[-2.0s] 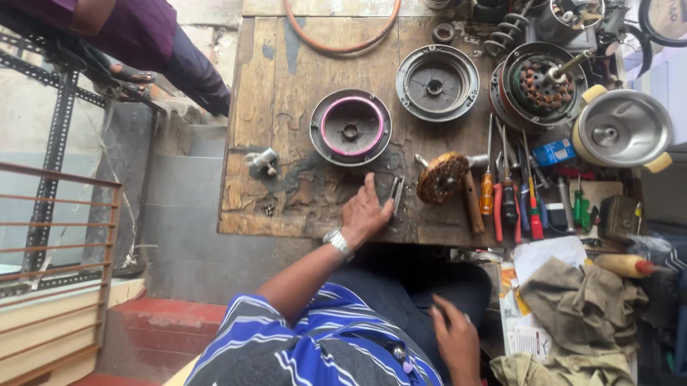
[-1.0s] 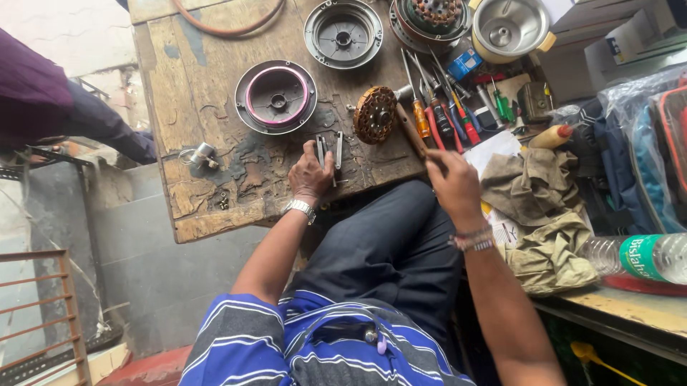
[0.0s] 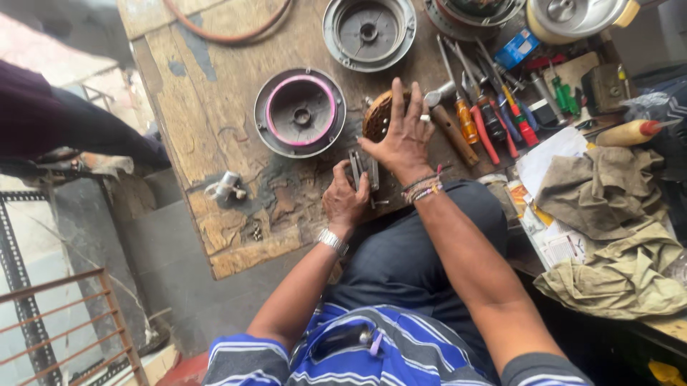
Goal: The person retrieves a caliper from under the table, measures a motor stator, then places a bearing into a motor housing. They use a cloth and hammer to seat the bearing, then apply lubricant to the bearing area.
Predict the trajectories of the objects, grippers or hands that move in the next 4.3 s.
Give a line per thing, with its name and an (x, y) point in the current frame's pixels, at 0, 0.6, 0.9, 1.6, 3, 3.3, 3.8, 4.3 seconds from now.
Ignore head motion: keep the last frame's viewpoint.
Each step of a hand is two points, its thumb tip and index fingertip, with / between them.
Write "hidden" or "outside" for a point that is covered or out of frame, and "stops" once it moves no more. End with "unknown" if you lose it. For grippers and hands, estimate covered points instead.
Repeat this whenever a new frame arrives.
metal bearing puller: (364, 172) (367, 192) (364, 195) (404, 177) (425, 125) (419, 127) (433, 138) (434, 158)
left hand: (365, 174)/(346, 161) (364, 185)/(363, 194) (356, 182)/(357, 194) (401, 172)/(395, 174) (370, 324)/(386, 305) (389, 303)/(407, 278) (428, 298)/(436, 286) (415, 154)/(440, 157)
right hand: (361, 144)/(403, 78) (378, 224)/(383, 188) (385, 210)/(378, 192) (425, 190)/(428, 175) (451, 132)/(452, 119) (451, 133)/(453, 119) (451, 147)/(455, 135) (455, 168)/(463, 158)

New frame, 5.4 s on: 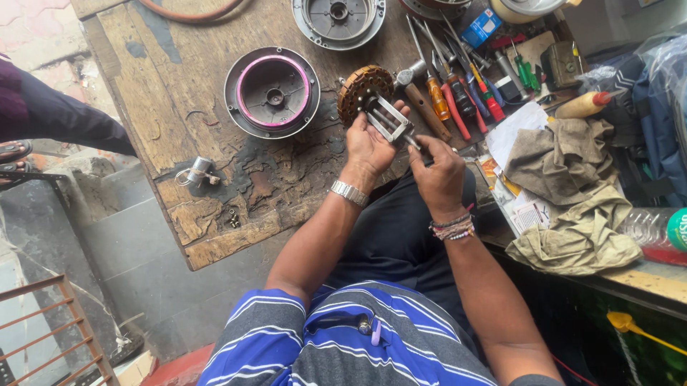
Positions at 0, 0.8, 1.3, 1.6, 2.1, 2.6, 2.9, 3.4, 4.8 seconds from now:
left hand: (360, 109)/(392, 98) (360, 104)/(391, 95) (361, 103)/(392, 95) (362, 104)/(391, 96) (359, 103)/(388, 97) (359, 101)/(386, 96) (360, 93)/(386, 96) (381, 86)/(383, 99) (376, 89)/(379, 105)
right hand: (411, 145)/(418, 136) (408, 144)/(414, 133) (413, 142)/(436, 111) (407, 135)/(421, 147) (397, 128)/(409, 145) (406, 126)/(412, 138) (405, 152)/(429, 133) (393, 151)/(401, 146) (389, 156)/(397, 152)

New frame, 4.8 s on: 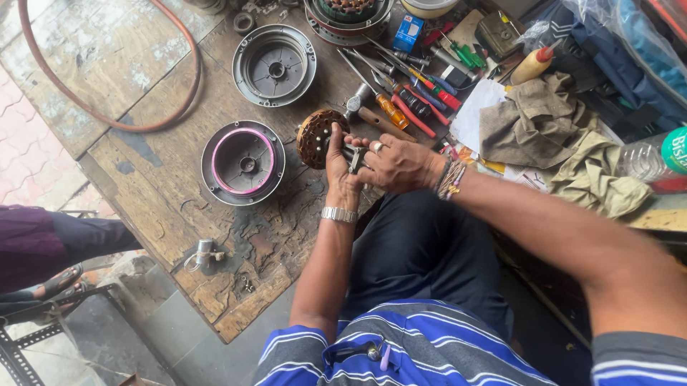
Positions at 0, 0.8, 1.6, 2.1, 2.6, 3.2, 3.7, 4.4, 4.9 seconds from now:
metal bearing puller: (355, 157) (354, 155) (356, 159) (356, 158) (360, 156) (373, 159) (354, 187) (289, 237) (460, 117)
left hand: (333, 121)/(342, 135) (331, 120)/(341, 135) (334, 123)/(343, 137) (335, 121)/(343, 134) (338, 120)/(346, 130) (361, 130)/(367, 140) (321, 186)/(347, 184) (284, 221)/(293, 216) (323, 196)/(314, 180)
right hand: (365, 179)/(370, 172) (358, 185)/(357, 157) (361, 163)/(376, 174) (358, 174)/(376, 169) (366, 162)/(378, 169) (390, 165)/(388, 186) (370, 185)/(371, 205) (348, 236)/(350, 210) (437, 131)/(441, 126)

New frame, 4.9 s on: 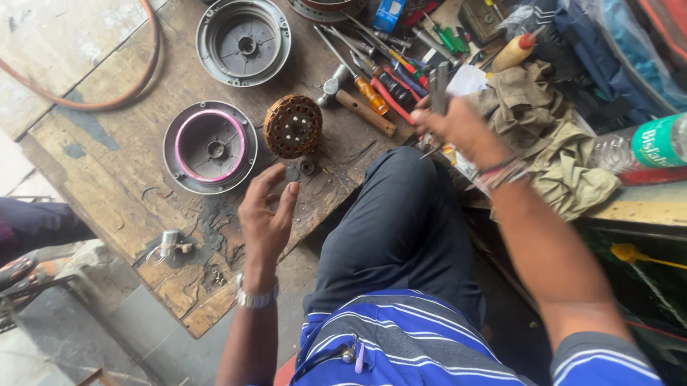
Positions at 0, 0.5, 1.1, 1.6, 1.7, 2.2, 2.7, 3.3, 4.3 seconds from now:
metal bearing puller: (438, 102) (477, 103) stops
copper-wound stator with shaft: (293, 127) (293, 127) (293, 127) (301, 119) (305, 101) (283, 106) stops
small ball bearing: (307, 167) hidden hidden (353, 145) (352, 145) (347, 131) (348, 131) hidden hidden
pink rotor ring: (210, 146) (210, 146) (210, 146) (210, 146) (210, 146) (210, 146) (210, 146) (210, 139) (196, 136)
round grey motor housing cover: (213, 149) (213, 149) (213, 149) (213, 149) (213, 149) (213, 149) (213, 149) (213, 145) (292, 193)
left hand: (294, 184)/(285, 166) (322, 174)/(301, 166) (331, 157)/(307, 132) (297, 112)/(285, 100) (296, 113)/(287, 104) (286, 132)/(290, 121) (255, 168)/(237, 158) (258, 177)/(234, 155) (197, 146)/(191, 160)
right hand: (415, 116)/(418, 111) (396, 118)/(411, 104) (339, 130)/(331, 155) (347, 113)/(338, 133) (345, 114)/(336, 134) (364, 99)/(351, 104) (366, 116)/(368, 109) (347, 145)/(339, 131) (354, 145)/(345, 141)

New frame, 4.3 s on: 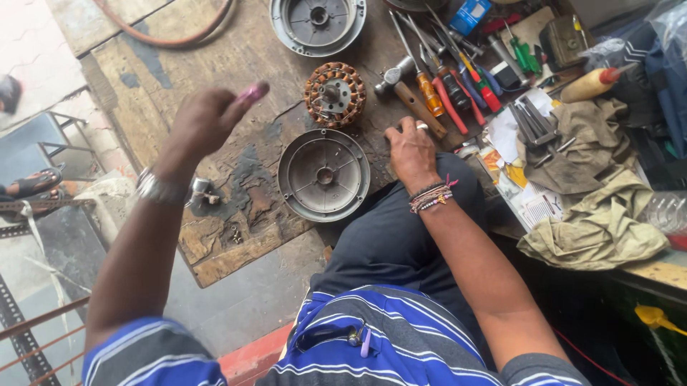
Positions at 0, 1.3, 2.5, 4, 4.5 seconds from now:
copper-wound stator with shaft: (335, 94) (296, 94) stops
pink rotor ring: (250, 96) (224, 91) stops
round grey motor housing cover: (324, 175) (324, 175) (371, 127) (373, 123) (370, 121)
left hand: (248, 106)/(238, 118) (294, 81)/(273, 67) (343, 133)/(325, 119) (333, 127)/(327, 117) (333, 127)/(328, 117)
right hand: (397, 142)/(389, 136) (395, 140)/(388, 137) (402, 112)/(406, 96) (380, 136)/(380, 107) (373, 135)/(368, 118)

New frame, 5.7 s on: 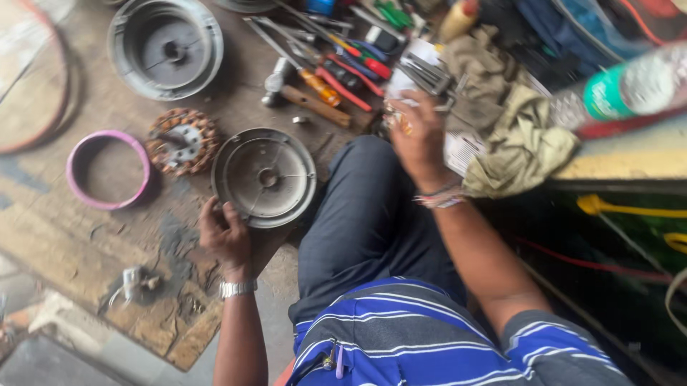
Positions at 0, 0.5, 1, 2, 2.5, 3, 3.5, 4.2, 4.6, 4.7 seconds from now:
light khaki cloth: (521, 148) (531, 129) (288, 201) (251, 185) (305, 162) (207, 210) (171, 238) stops
left hand: (228, 204)/(215, 198) (228, 203)/(210, 196) (292, 228)/(277, 191) (257, 211)/(266, 186) (310, 200)/(281, 171) (209, 208)/(204, 204) (270, 224)/(216, 217) (257, 218)/(204, 220) stops
right hand: (396, 120)/(393, 102) (550, 146)/(546, 126) (325, 250)/(308, 222) (270, 278)/(252, 232) (337, 164)/(315, 153) (325, 248)/(295, 214) (441, 140)/(443, 128) (430, 145)/(438, 117) (434, 140)/(442, 117) (435, 141)/(442, 117)

